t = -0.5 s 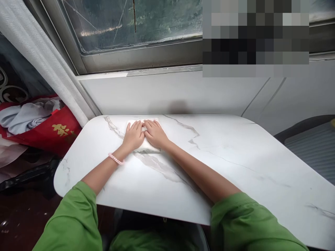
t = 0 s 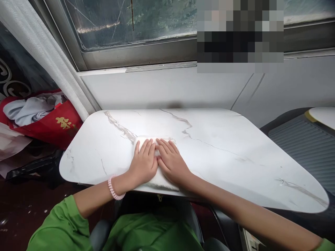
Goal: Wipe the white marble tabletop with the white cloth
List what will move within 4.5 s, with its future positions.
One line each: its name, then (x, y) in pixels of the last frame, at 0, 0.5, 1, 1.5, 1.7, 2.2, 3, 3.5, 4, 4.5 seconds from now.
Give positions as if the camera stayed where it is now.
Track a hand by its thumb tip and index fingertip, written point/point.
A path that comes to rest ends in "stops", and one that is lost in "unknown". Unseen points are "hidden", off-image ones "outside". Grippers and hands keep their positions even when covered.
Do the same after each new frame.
white cloth: (156, 165) (161, 157) (163, 118) (168, 128) (182, 149) (218, 173) (185, 118) (218, 144) (280, 179) (246, 138)
left hand: (155, 156)/(156, 144) (163, 145)/(163, 133) (163, 110)/(165, 106) (168, 119)/(167, 110) (182, 137)/(179, 125) (221, 164)/(217, 146) (187, 109)/(186, 103) (222, 134)/(215, 123) (294, 172)/(276, 149) (252, 131)/(243, 118)
right hand: (159, 156)/(153, 147) (165, 145)/(161, 137) (166, 110)/(162, 108) (171, 119)/(168, 111) (184, 137)/(178, 125) (221, 163)/(215, 144) (190, 110)/(185, 103) (222, 134)/(214, 121) (284, 166)/(269, 147) (249, 129)/(238, 118)

